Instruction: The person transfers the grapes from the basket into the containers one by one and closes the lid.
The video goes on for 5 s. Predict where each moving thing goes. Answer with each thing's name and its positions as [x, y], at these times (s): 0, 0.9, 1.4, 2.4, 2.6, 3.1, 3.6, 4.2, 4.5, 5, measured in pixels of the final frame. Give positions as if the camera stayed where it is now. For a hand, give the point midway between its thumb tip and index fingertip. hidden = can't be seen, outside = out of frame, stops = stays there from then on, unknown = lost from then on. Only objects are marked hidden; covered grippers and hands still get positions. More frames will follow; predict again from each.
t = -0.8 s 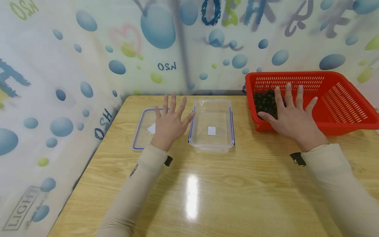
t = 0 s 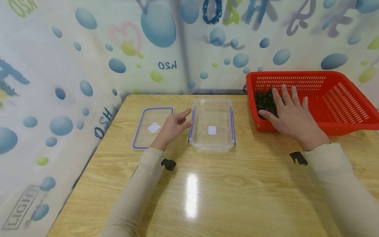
bunch of dark grapes: [266, 103] [267, 104] [267, 104] [265, 104] [266, 104] [265, 104] [269, 100] [260, 90] [241, 90] [215, 101]
right hand: [265, 100] [263, 110] [264, 114] [261, 113] [262, 113] [262, 112] [269, 98] [256, 82] [234, 82] [208, 95]

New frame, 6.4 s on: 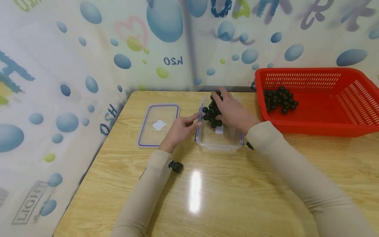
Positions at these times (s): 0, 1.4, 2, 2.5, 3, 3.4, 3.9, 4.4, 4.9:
bunch of dark grapes: [280, 100] [280, 100] [280, 100] [280, 100] [279, 101] [279, 103] [279, 104] [280, 94] [275, 79]
right hand: [211, 108] [209, 116] [211, 111] unknown

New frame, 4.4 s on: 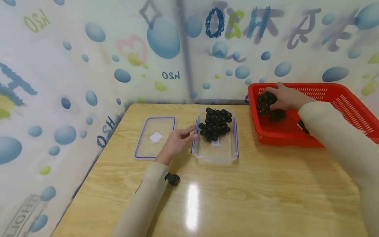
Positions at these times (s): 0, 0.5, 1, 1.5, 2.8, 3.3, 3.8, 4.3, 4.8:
bunch of dark grapes: [271, 106] [265, 92] [240, 105] [227, 121] [213, 140] stops
right hand: [263, 101] [261, 83] [234, 96] [217, 112] [203, 137] [207, 139] stops

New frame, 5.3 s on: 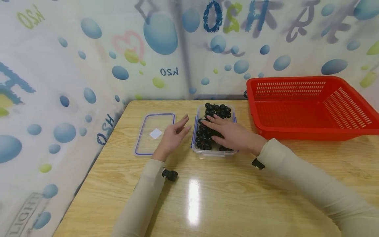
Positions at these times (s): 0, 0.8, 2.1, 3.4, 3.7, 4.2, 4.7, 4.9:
clear plastic lid with blue seal: [156, 134] [156, 134] [155, 134] [181, 111] [197, 109] [218, 114] [222, 114] [222, 112]
left hand: [186, 121] [129, 124] [135, 131] [157, 109] [172, 107] [193, 111] [197, 109] [197, 108]
right hand: [204, 129] [169, 122] [171, 127] [198, 105] [215, 103] [238, 107] [243, 108] [243, 108]

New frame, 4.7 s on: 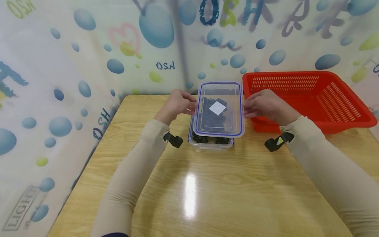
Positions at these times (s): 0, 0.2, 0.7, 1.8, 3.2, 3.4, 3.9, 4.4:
clear plastic lid with blue seal: [219, 108] [218, 107] [219, 95] [219, 78] [215, 97] [215, 101] [213, 112] [211, 116]
left hand: [194, 104] [193, 102] [194, 91] [191, 82] [189, 92] [190, 98] [191, 111] [191, 113]
right hand: [239, 103] [239, 102] [242, 93] [241, 80] [236, 91] [236, 95] [231, 107] [227, 111]

